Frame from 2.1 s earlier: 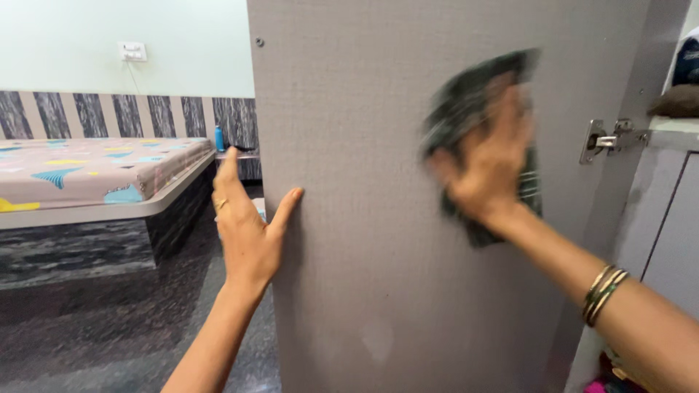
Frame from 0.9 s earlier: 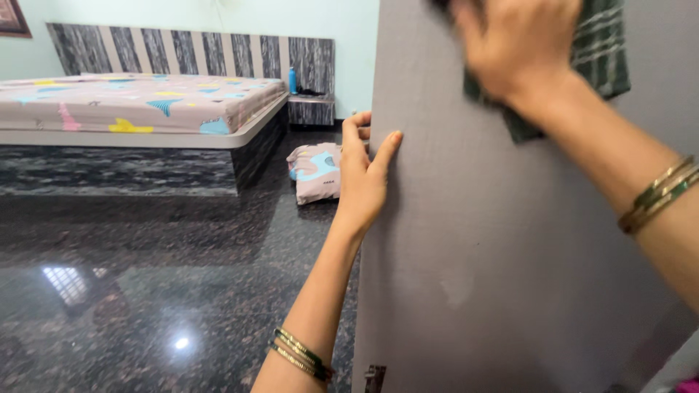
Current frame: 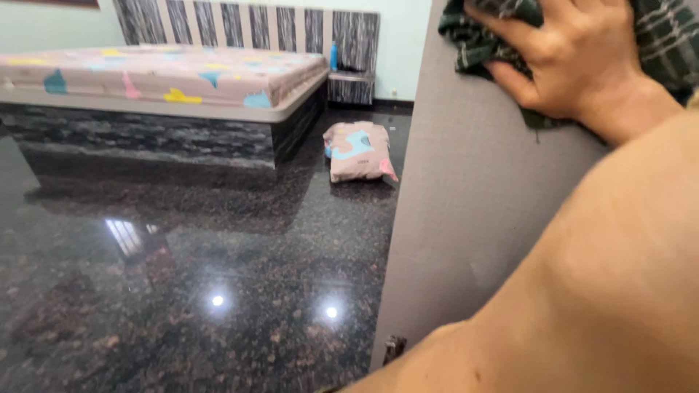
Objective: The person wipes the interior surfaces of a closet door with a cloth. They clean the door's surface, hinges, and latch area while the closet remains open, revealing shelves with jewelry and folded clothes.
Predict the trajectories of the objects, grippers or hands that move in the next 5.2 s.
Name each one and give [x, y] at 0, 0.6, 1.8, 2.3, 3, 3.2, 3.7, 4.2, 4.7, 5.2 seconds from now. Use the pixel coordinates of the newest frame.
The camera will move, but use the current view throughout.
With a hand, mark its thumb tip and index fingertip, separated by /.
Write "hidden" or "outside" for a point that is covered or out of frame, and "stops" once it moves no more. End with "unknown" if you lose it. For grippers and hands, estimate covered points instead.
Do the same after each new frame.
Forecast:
dark green checked cloth: [552, 44] outside [439, 117] outside [604, 10] [505, 186] [662, 105] outside outside outside
left hand: [535, 318]/[513, 225] [532, 336]/[503, 249] [413, 206]/[393, 183] [420, 201]/[399, 175] [428, 205]/[408, 176] [401, 208]/[406, 176] [420, 187]/[411, 174] [498, 165]/[431, 127] outside outside
right hand: [502, 67]/[492, 25] [520, 58]/outside [394, 172]/[369, 134] [431, 23]/outside [504, 37]/outside [502, 235]/[495, 218] [598, 159]/[613, 116] outside outside outside

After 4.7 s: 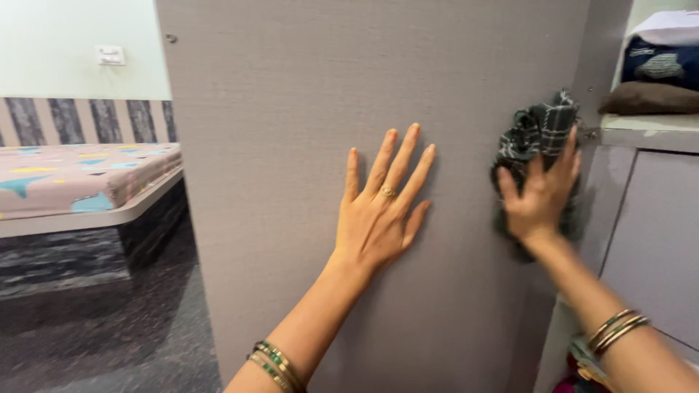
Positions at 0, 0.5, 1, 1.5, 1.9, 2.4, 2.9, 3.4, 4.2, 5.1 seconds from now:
dark green checked cloth: [537, 166] [558, 198] [549, 309] [542, 333] [542, 211] [503, 239] [426, 246] [317, 298] [291, 204] [275, 216]
left hand: [424, 206]/[430, 151] [440, 208]/[445, 160] [448, 215]/[452, 167] [446, 221]/[451, 173] [451, 217]/[456, 167] [441, 222]/[448, 169] [256, 276]/[178, 238] [233, 316]/[198, 290] [239, 333]/[212, 313] [124, 336]/[195, 311]
right hand: [488, 182]/[516, 146] [544, 166]/[567, 164] [547, 274]/[572, 273] [531, 303]/[555, 294] [505, 211]/[544, 182] [469, 233]/[503, 202] [397, 264]/[403, 221] [293, 322]/[270, 297] [255, 235]/[255, 197] [237, 253]/[234, 212]

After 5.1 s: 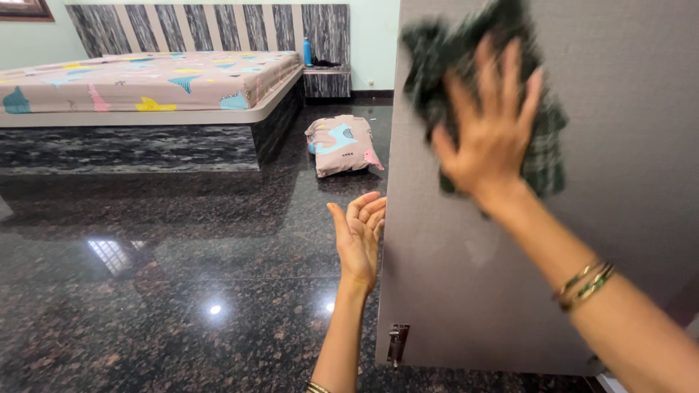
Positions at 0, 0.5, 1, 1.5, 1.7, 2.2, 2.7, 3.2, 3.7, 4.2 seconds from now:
dark green checked cloth: [486, 100] [503, 125] [524, 254] [636, 140] [574, 243] [650, 139] [673, 191] outside outside outside
left hand: [328, 205]/[376, 194] [348, 206]/[374, 204] [396, 209]/[387, 210] [400, 214]/[391, 215] [395, 208]/[389, 210] [541, 151]/[503, 103] [652, 141]/[661, 75] [655, 178]/[675, 115] [649, 203]/[668, 144] [645, 207]/[663, 149]
right hand: [430, 141]/[439, 93] [462, 170]/[457, 130] [512, 286]/[494, 278] [573, 170]/[617, 121] [565, 269]/[544, 252] [606, 170]/[637, 133] [635, 183]/[694, 167] outside outside outside

